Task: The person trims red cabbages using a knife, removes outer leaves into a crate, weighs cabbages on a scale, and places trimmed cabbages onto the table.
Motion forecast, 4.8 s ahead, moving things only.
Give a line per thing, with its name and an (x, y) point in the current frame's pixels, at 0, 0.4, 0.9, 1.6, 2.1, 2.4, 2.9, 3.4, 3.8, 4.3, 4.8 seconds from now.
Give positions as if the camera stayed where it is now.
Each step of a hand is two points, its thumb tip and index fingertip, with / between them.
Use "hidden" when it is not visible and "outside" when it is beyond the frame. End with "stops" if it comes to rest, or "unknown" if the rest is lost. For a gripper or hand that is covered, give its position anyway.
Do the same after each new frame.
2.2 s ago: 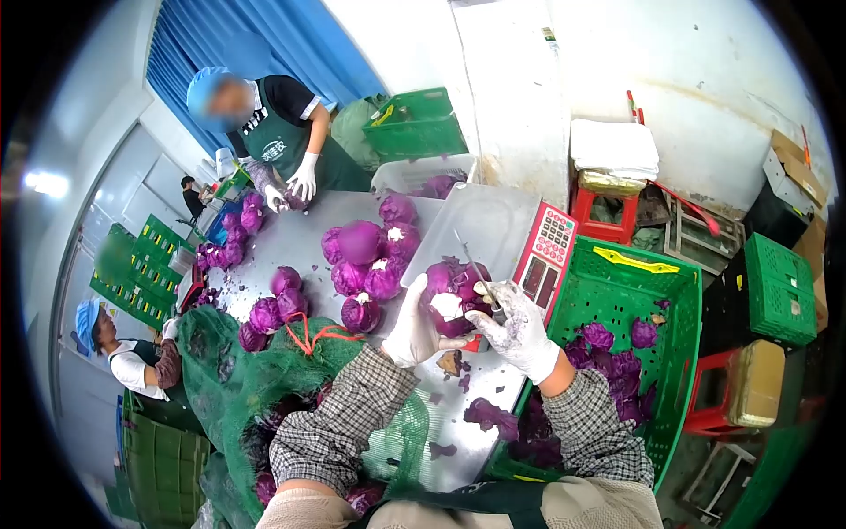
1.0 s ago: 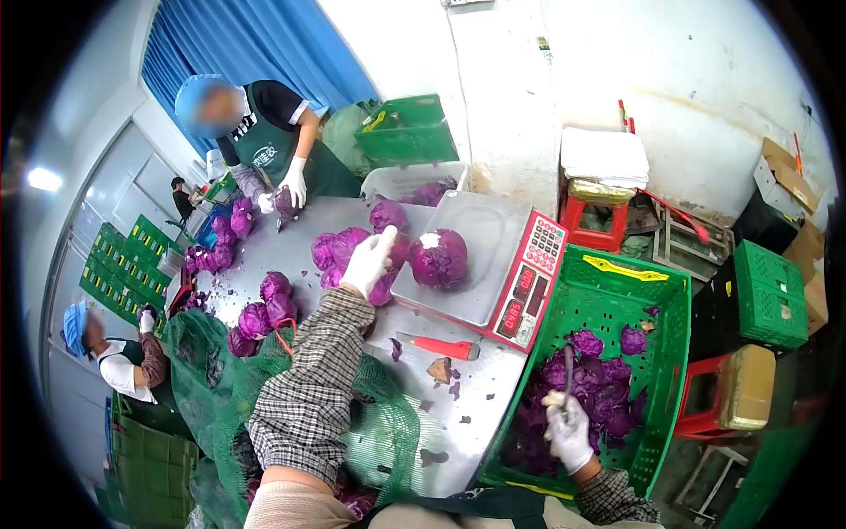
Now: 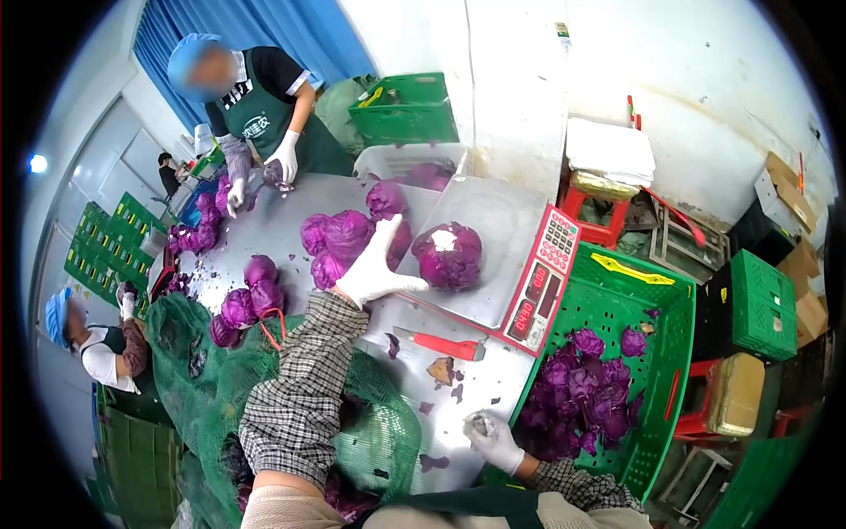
red cabbage: (448, 257) (450, 254) (448, 397) (458, 519) (443, 482) (448, 481) (448, 475) (455, 471) (438, 491) (427, 494) (459, 481)
curved trimming knife: (502, 413) (512, 396) (528, 367) (499, 453) (470, 465) (457, 469) (456, 450) (455, 431) (496, 431) (598, 418) (468, 485)
purple cabbage leaf: hidden hidden hidden hidden hidden hidden hidden hidden (484, 459) (572, 428) hidden
left hand: (423, 288)/(397, 217) (448, 290)/(427, 212) (429, 421)/(433, 362) outside/(399, 496) (462, 504)/(410, 464) (467, 502)/(415, 455) (467, 496)/(417, 451) (473, 491)/(425, 451) (458, 512)/(410, 469) (442, 505)/(408, 475) (473, 497)/(431, 463)
right hand: (463, 432)/(464, 423) (464, 433)/(464, 422) (493, 429)/(509, 377) (501, 489)/(463, 474) (468, 494)/(468, 471) (466, 493)/(469, 465) (470, 481)/(471, 462) (477, 459)/(475, 443) (504, 454)/(501, 452) (584, 438)/(578, 435) (474, 498)/(479, 470)

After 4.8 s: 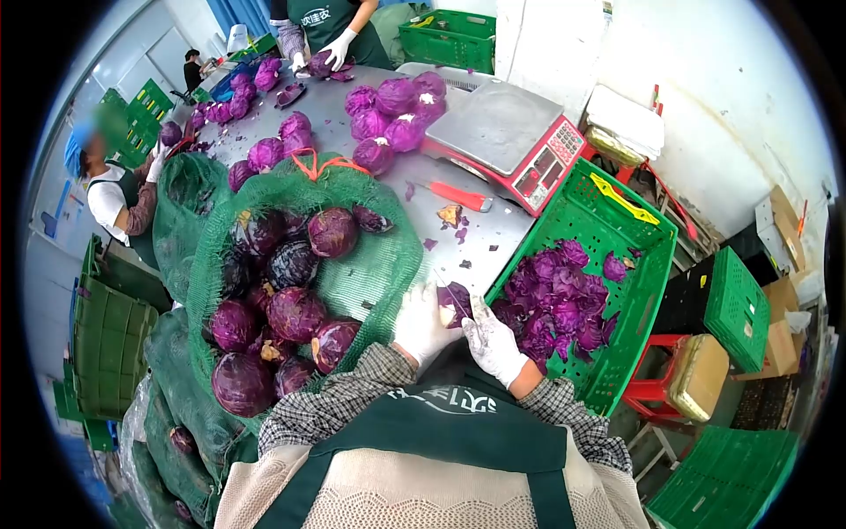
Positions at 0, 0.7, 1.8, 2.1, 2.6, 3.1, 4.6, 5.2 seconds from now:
red cabbage: (452, 305) (451, 312) (434, 294) (440, 303) (451, 301) (460, 294) (439, 307) (443, 292)
curved trimming knife: (461, 308) (487, 265) (559, 264) (484, 274) (549, 246) (464, 290) (574, 266) (474, 277)
left hand: (461, 329)/(430, 279) (456, 336)/(430, 284) (395, 287)/(435, 274) (419, 291)/(452, 274) (447, 316)/(440, 261) (473, 319)/(434, 267) (415, 316)/(441, 273) (415, 283)/(449, 263)
right hand: (465, 323)/(474, 294) (486, 289)/(490, 278) (537, 300)/(550, 279) (473, 331)/(486, 280) (528, 279)/(529, 275) (476, 311)/(482, 290) (554, 292)/(567, 276) (476, 317)/(487, 270)

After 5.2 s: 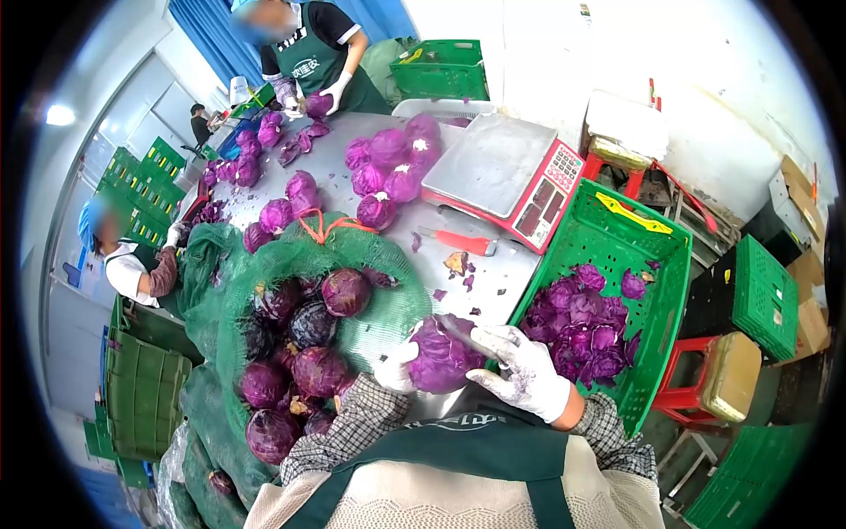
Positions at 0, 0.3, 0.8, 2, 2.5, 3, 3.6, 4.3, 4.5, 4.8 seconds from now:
red cabbage: (443, 354) (452, 378) (464, 177) (474, 167) (348, 139) (358, 148) stops
red cabbage: (354, 395) (354, 395) (354, 395) (354, 395) (354, 395) (354, 395) (354, 395) (373, 407) (392, 406) (399, 375)
curved trimming knife: (468, 341) hidden hidden (472, 264) (477, 269) (480, 270) (476, 260) (358, 328) (395, 349) (444, 314)
left hand: (414, 349)/(450, 322) (432, 359)/(467, 335) (481, 180)/(447, 151) (476, 165)/(454, 141) (352, 125)/(326, 132) (343, 133)/(334, 149) (257, 199)/(258, 197) (396, 430)/(342, 406) (406, 432)/(352, 403) (408, 412)/(349, 356)
right hand: (473, 377)/(479, 334) (514, 321)/(511, 303) (504, 344)/(505, 332) (469, 287)/(466, 282) (473, 291)/(470, 290) (477, 292)/(470, 289) (477, 286)/(472, 289) (370, 365)/(371, 362) (398, 383)/(397, 376) (428, 361)/(420, 351)

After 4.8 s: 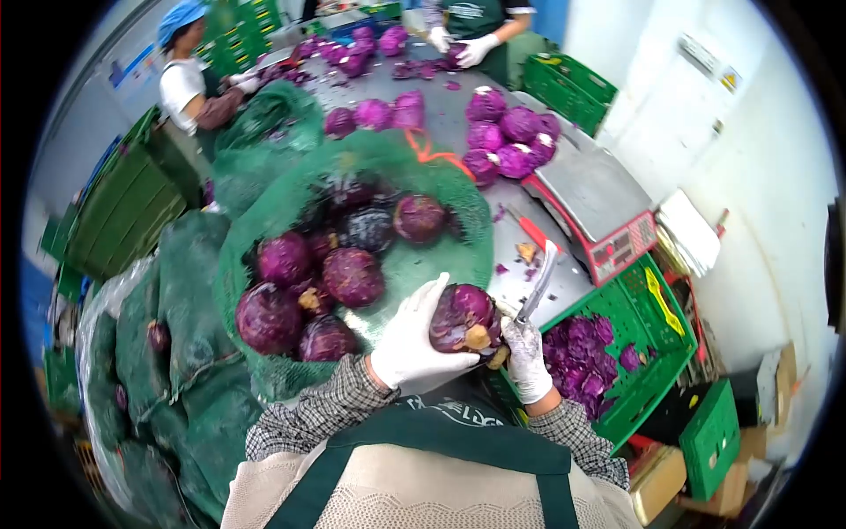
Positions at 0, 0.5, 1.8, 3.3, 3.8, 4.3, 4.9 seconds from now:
red cabbage: (464, 320) (525, 332) (510, 342) (481, 334) (481, 334) (515, 335) (532, 336)
curved trimming knife: (537, 287) (543, 354) (542, 333) (595, 342) (564, 330) (529, 317) (521, 320)
left hand: (469, 359)/(439, 277) (509, 363)/(500, 297) (499, 367)/(493, 307) (482, 343)/(457, 300) (477, 339)/(453, 302) (503, 364)/(498, 301) (520, 365)/(514, 303)
right hand: (501, 320)/(491, 308) (531, 359)/(537, 356) (525, 356)/(522, 361) (573, 354)/(579, 351) (514, 349)/(515, 343) (519, 350)/(522, 342) (519, 355)/(537, 335)

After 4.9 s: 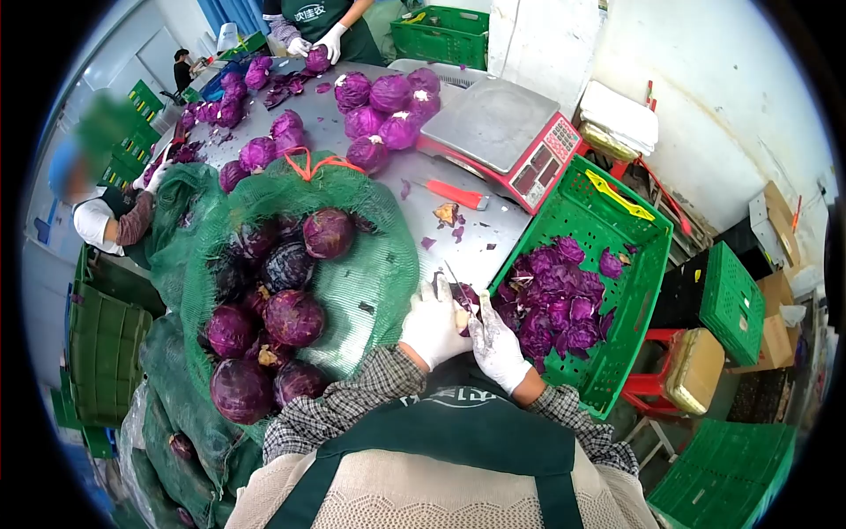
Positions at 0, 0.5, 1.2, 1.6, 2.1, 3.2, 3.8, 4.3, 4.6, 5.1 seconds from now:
red cabbage: (463, 307) (424, 318) (419, 307) (429, 313) (417, 310) (457, 298) (460, 299) (409, 310) (446, 307) (462, 303)
curved trimming knife: (459, 288) (530, 276) (474, 280) (532, 266) hidden (451, 287) (475, 287) (594, 285) (506, 283) (463, 292)
left hand: (475, 334)/(441, 276) (431, 347)/(396, 292) (428, 330)/(393, 280) (422, 339)/(406, 275) (416, 325)/(394, 281) (468, 327)/(436, 270) (468, 327)/(438, 268) (420, 340)/(384, 285) (451, 342)/(433, 270) (470, 327)/(439, 269)
right hand: (472, 324)/(483, 295) (529, 299)/(514, 309) (464, 319)/(473, 321) (517, 310)/(523, 294) (448, 317)/(452, 317) (466, 321)/(477, 293) (477, 298)/(480, 288) (566, 300)/(571, 298) (502, 298)/(503, 281) (473, 313)/(480, 286)

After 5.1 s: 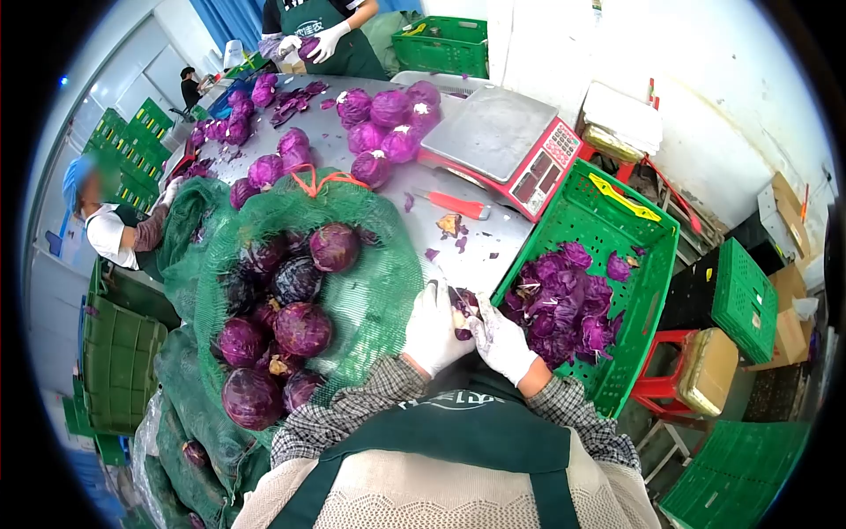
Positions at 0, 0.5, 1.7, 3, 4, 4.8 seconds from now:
red cabbage: (463, 312) (409, 318) (459, 307) (421, 317) (432, 321) (441, 327)
curved trimming knife: (464, 302) (590, 297) (482, 309) (576, 282) (468, 283) (476, 303)
left hand: (472, 336)/(438, 279) (411, 338)/(394, 305) (467, 337)/(446, 280) (430, 338)/(397, 292) (442, 353)/(409, 298) (448, 357)/(420, 304)
right hand: (474, 322)/(480, 295) (575, 308)/(588, 305) (476, 327)/(482, 299) (557, 304)/(567, 293) (460, 326)/(463, 310) (465, 323)/(471, 310)

